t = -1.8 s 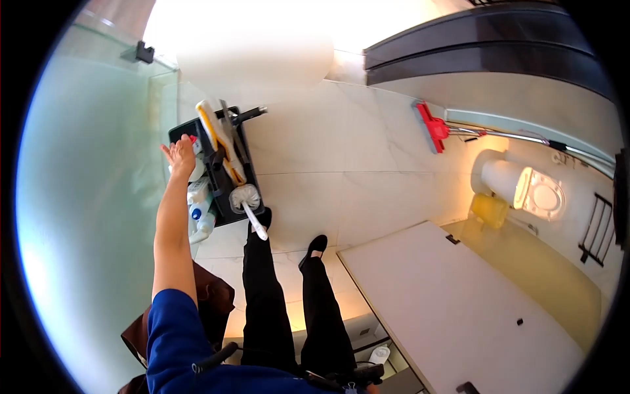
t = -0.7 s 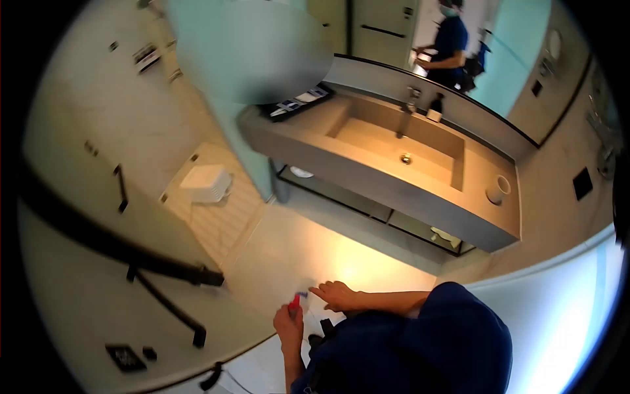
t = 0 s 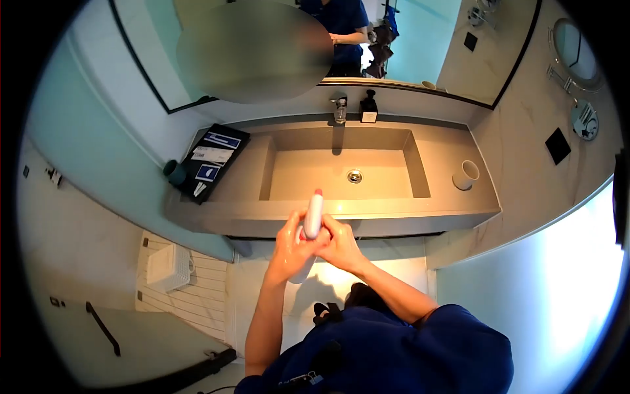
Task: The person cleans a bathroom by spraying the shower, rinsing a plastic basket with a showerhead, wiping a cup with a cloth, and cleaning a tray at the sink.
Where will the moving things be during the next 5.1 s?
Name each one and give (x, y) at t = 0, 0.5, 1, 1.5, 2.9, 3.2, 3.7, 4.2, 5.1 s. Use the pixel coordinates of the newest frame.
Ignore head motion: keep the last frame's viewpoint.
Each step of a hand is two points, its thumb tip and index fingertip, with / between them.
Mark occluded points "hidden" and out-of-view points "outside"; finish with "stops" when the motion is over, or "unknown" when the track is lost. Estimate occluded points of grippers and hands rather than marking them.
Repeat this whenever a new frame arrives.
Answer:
white spray bottle with red nozzle: (310, 234) (329, 165) (344, 159) (297, 184) (90, 214) (87, 213) (86, 211) (97, 224) (294, 231)
left hand: (326, 234)/(313, 211) (339, 130)/(335, 133) (353, 127)/(345, 127) (283, 155)/(283, 147) (74, 203)/(78, 204) (74, 201)/(77, 203) (73, 200)/(76, 201) (91, 216)/(89, 210) (289, 226)/(295, 199)
right hand: (310, 242)/(317, 225) (402, 174)/(402, 171) (407, 172)/(407, 170) (360, 174)/(361, 172) (238, 265)/(241, 261) (194, 259)/(198, 261) (182, 253)/(185, 256) (202, 294)/(204, 296) (268, 370)/(270, 370)

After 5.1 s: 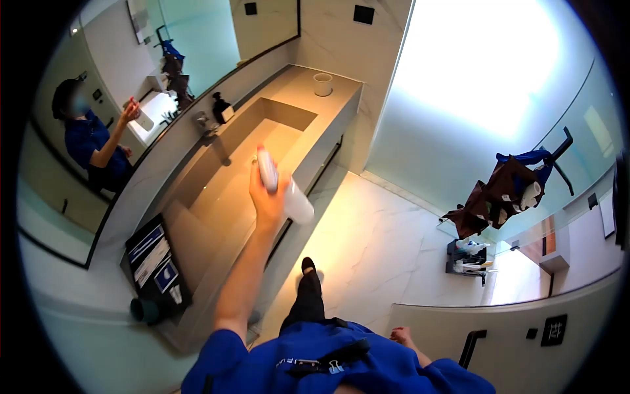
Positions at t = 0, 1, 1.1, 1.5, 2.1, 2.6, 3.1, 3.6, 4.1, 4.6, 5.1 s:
white spray bottle with red nozzle: (286, 192) (297, 73) (297, 73) (297, 73) hidden hidden hidden hidden hidden hidden hidden
left hand: (289, 172)/(270, 158) (318, 102)/(312, 94) (325, 168)/(322, 164) outside outside unknown
right hand: (391, 331)/(392, 329) (392, 240)/(392, 241) (391, 232)/(391, 233) (336, 208)/(339, 209) outside outside unknown

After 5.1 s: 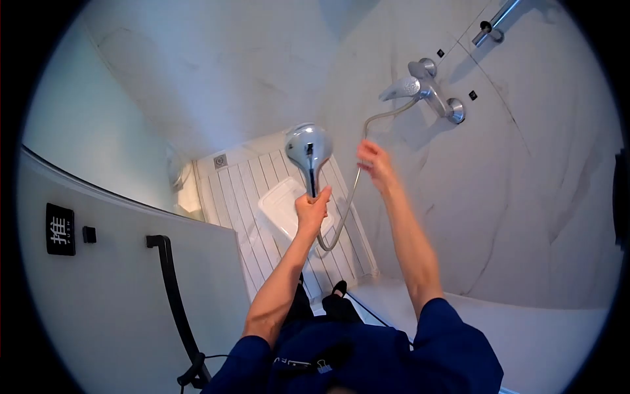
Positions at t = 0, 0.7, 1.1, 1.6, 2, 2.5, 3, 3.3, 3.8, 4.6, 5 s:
chrome handheld showerhead: (310, 158) (365, 237) (329, 257) (291, 263) (271, 249) (308, 246) (334, 254) (330, 252) (323, 249) (284, 242) (284, 236)
left hand: (328, 188)/(325, 202) (359, 267)/(351, 273) (333, 281)/(327, 288) (307, 276)/(305, 281) (290, 258)/(291, 262) (318, 263)/(317, 269) (333, 271)/(327, 275) (333, 269)/(329, 273) (330, 267)/(327, 272) (304, 248)/(305, 252) (284, 251)/(282, 241)
right hand: (362, 146)/(361, 141) (352, 212)/(340, 202) (319, 236)/(309, 227) (284, 248)/(280, 241) (268, 242)/(262, 237) (309, 236)/(304, 235) (321, 249)/(323, 238) (321, 244)/(319, 241) (315, 241)/(312, 240) (302, 260)/(300, 247) (304, 252)/(304, 252)

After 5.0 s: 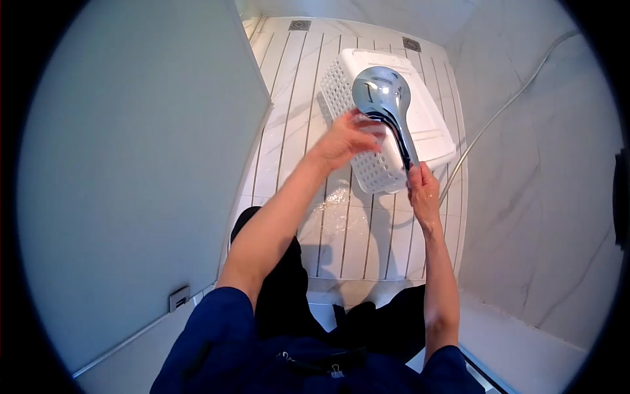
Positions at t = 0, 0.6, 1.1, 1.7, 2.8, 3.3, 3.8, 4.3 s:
chrome handheld showerhead: (388, 106) (305, 195) (269, 178) (402, 279) (408, 151) (445, 181) (417, 126) (378, 132)
left hand: (376, 132)/(380, 112) (304, 73)/(312, 89) (399, 126)/(401, 146) (382, 119)/(389, 131) (406, 144)/(419, 143) (446, 207)/(442, 215) (433, 155)/(434, 171) (375, 104)/(383, 98)
right hand: (411, 168)/(405, 173) (333, 212)/(347, 209) (300, 197)/(309, 191) (432, 287)/(442, 283) (435, 206)/(437, 210) (443, 122)/(432, 106) (440, 131)/(419, 126) (407, 184)/(412, 178)

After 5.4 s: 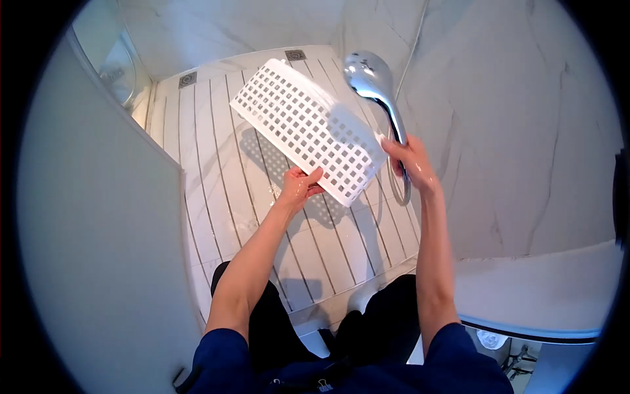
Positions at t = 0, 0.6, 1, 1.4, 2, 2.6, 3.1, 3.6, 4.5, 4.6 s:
chrome handheld showerhead: (377, 89) (324, 100) (373, 129) (393, 55) (413, 120) (389, 137) (395, 99) (364, 110) (320, 147) (330, 174)
white perforated plastic basket: (308, 130) (295, 129) (264, 137) (295, 134) (281, 130) (280, 146) (277, 157) (291, 137) (283, 173) (283, 173)
left hand: (318, 170)/(319, 165) (300, 148)/(300, 140) (203, 154)/(215, 158) (218, 155)/(230, 169) (223, 163)/(236, 166) (233, 167)/(244, 160) (243, 188)/(258, 186) (236, 146)/(253, 144) (333, 184)/(331, 183) (313, 157)/(325, 154)
right hand: (384, 141)/(393, 152) (355, 152)/(369, 154) (380, 180)/(390, 186) (391, 103)/(395, 121) (411, 151)/(408, 166) (393, 173)/(399, 187) (390, 136)/(392, 153) (374, 161)/(384, 172) (349, 201)/(365, 204) (363, 214)/(378, 214)

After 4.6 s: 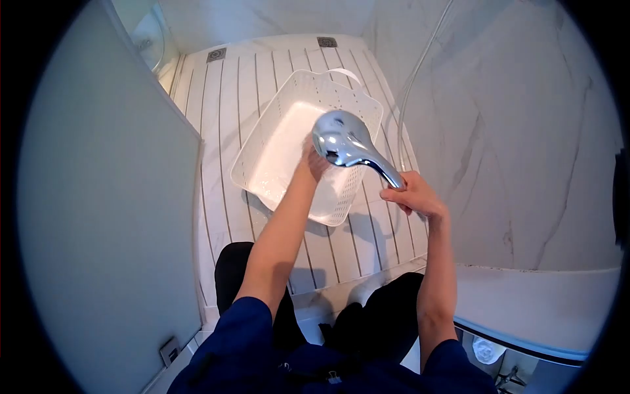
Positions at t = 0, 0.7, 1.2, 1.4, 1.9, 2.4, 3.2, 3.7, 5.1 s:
chrome handheld showerhead: (351, 146) (357, 167) (329, 121) (371, 132) (312, 117) (355, 163) (370, 146) (388, 83) (243, 210)
white perforated plastic basket: (303, 148) (303, 148) (303, 148) (303, 148) (303, 148) (303, 148) (293, 106) (312, 107) (299, 99)
left hand: (336, 132)/(348, 131) (363, 175)/(368, 199) (346, 137)/(350, 158) (377, 149)/(374, 169) (337, 128)/(343, 142) (313, 197)/(315, 192) (285, 111)/(292, 106) (323, 158)/(327, 152) (228, 96)/(238, 83)
right hand: (380, 190)/(395, 194) (332, 129)/(325, 127) (365, 140)/(337, 144) (382, 123)/(361, 121) (338, 156)/(332, 156) (386, 195)/(397, 194) (373, 188)/(389, 187) (383, 139)/(391, 143) (279, 213)/(280, 209)

